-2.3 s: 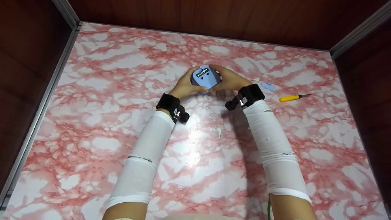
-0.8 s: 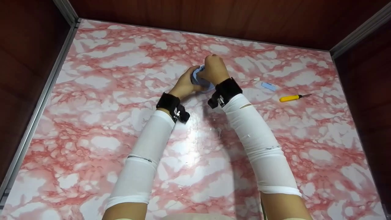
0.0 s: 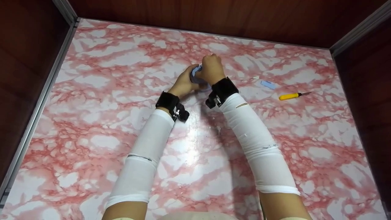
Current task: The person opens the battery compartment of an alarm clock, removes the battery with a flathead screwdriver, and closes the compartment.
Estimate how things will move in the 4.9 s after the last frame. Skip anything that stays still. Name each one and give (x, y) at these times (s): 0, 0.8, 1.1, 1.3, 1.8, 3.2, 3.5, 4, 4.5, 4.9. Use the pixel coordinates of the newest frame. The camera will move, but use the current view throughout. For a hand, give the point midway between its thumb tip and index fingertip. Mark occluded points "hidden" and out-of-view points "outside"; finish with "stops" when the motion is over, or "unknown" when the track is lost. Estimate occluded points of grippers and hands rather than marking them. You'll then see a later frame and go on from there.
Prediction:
small dark battery: hidden hidden hidden (205, 67) (210, 66) (245, 66) (255, 66) (266, 68) (278, 72) (282, 75)
right hand: (205, 68) (206, 69) (208, 68) (210, 68) (214, 68) (247, 68) (256, 67) (266, 70) (278, 73) (282, 77)

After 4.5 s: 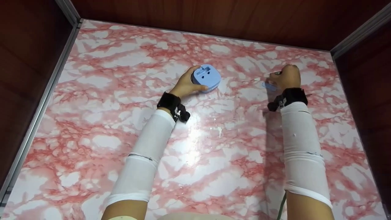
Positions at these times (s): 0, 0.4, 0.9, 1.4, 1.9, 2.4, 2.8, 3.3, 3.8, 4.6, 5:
small dark battery: (279, 73) (283, 76) (285, 78) (285, 79) (287, 81) stops
right hand: (279, 75) (283, 79) (286, 79) (285, 80) (286, 83) (287, 83) (289, 82) (291, 79) (288, 82) (290, 81) (293, 79)

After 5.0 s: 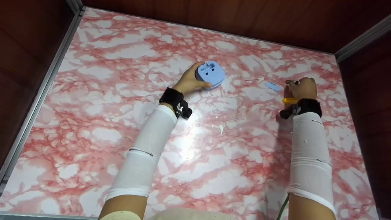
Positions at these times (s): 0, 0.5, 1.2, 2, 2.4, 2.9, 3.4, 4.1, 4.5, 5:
right hand: (297, 81) (291, 75) (267, 69) (242, 70) (232, 73) (221, 75) (218, 73) stops

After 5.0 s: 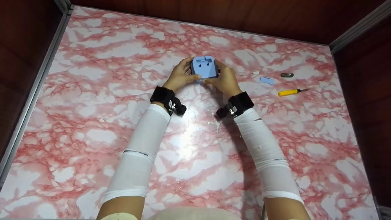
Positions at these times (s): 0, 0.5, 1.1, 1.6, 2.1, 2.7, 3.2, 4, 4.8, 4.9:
right hand: (212, 69) (211, 70) (211, 70) (212, 70) (217, 72) (238, 71) (254, 72) (267, 74) (266, 78) (267, 78)

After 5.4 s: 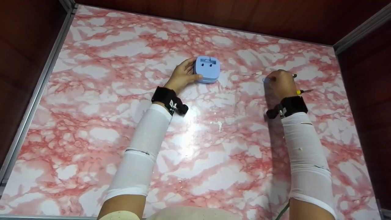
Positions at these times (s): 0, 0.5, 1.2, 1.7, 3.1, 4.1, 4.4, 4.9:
light blue battery cover: (268, 80) (268, 81) (264, 81) (253, 77) (233, 64) (220, 60) (215, 59) (209, 58)
right hand: (271, 78) (271, 79) (268, 78) (257, 75) (236, 61) (224, 57) (221, 56) (215, 54)

